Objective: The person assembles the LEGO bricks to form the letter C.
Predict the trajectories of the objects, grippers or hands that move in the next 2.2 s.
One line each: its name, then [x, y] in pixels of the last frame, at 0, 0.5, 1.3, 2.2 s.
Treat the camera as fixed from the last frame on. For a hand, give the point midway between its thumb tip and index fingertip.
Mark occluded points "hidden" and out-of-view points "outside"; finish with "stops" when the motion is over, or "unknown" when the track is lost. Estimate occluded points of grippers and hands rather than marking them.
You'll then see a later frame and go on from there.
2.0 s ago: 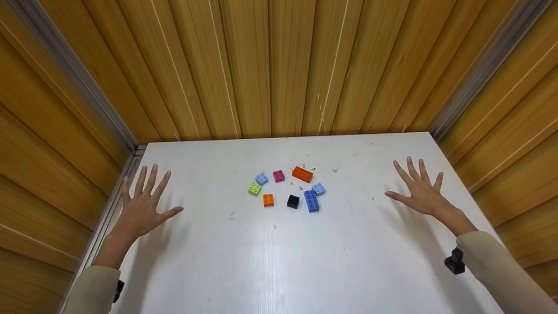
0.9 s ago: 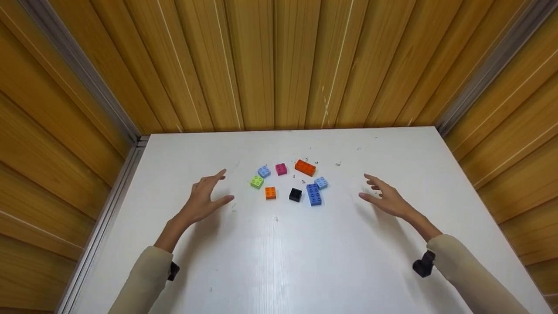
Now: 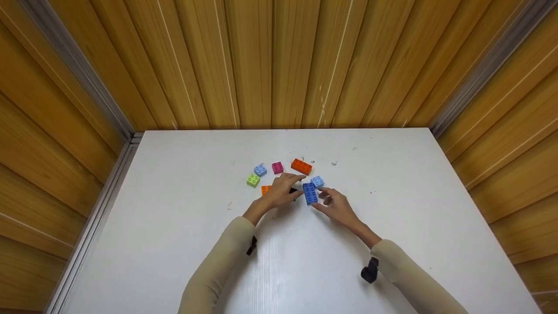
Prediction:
left hand: [309, 187] [313, 189] [312, 194] [303, 202]

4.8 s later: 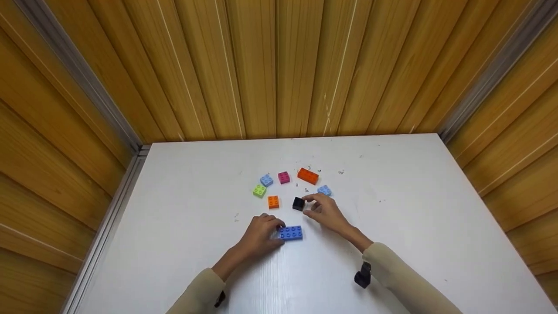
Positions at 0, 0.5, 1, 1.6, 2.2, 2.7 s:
black square brick: [298, 204] [299, 203] [304, 209] [310, 213] stops

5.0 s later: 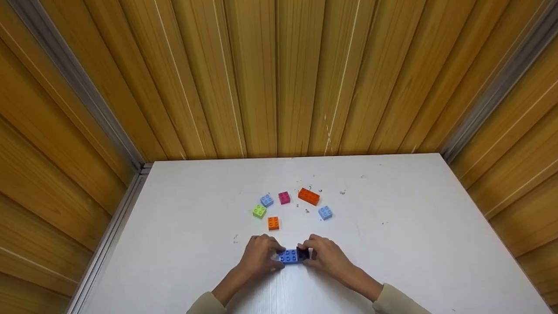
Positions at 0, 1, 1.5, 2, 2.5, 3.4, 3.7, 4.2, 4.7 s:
orange square brick: [273, 223] [273, 223] [273, 223] [274, 218] [276, 221] [281, 240] [281, 250] stops
left hand: [290, 260] [289, 259] [289, 261] [280, 231] [282, 226] [291, 244] [291, 254] stops

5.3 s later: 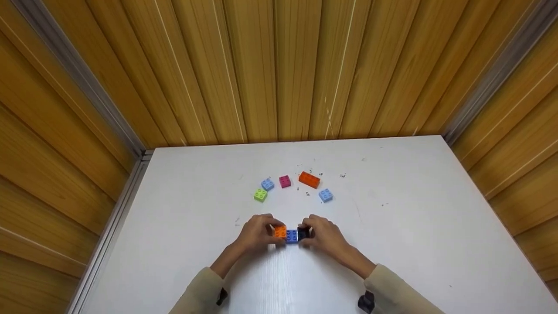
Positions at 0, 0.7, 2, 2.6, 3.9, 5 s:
long blue brick: [292, 236] [291, 236] [291, 236] [291, 237] [293, 222] [293, 221]
black square brick: [303, 233] [303, 233] [304, 233] [304, 233] [305, 218] [305, 218]
lime green square brick: [261, 195] [261, 195] [261, 195] [260, 195] [278, 210] [282, 215]
left hand: [290, 237] [288, 239] [283, 224] [266, 196] [284, 213] [290, 219]
right hand: [305, 240] [305, 240] [304, 240] [304, 240] [304, 223] [303, 224]

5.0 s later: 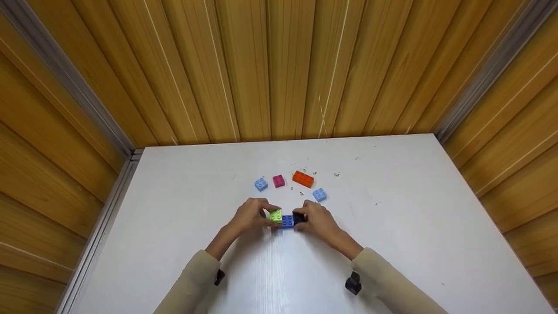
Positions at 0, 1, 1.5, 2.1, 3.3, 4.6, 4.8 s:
light blue square brick: [261, 184] [261, 184] [261, 184] [269, 196] [275, 212] stops
left hand: [284, 220] [279, 214] [268, 187] [277, 199] [282, 215] [286, 218] [280, 214]

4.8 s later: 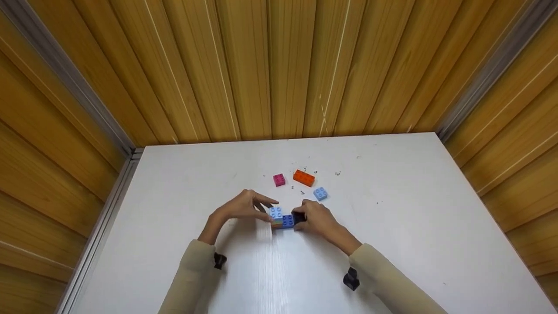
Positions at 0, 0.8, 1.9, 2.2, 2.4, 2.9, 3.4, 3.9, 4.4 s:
magenta square brick: [279, 180] [281, 180] [274, 205] [274, 209] stops
left hand: [280, 213] [286, 184] [279, 208] stops
right hand: [297, 223] [297, 223] [298, 223] [299, 223] [299, 224] [298, 224] [297, 224] [314, 193] [313, 181]

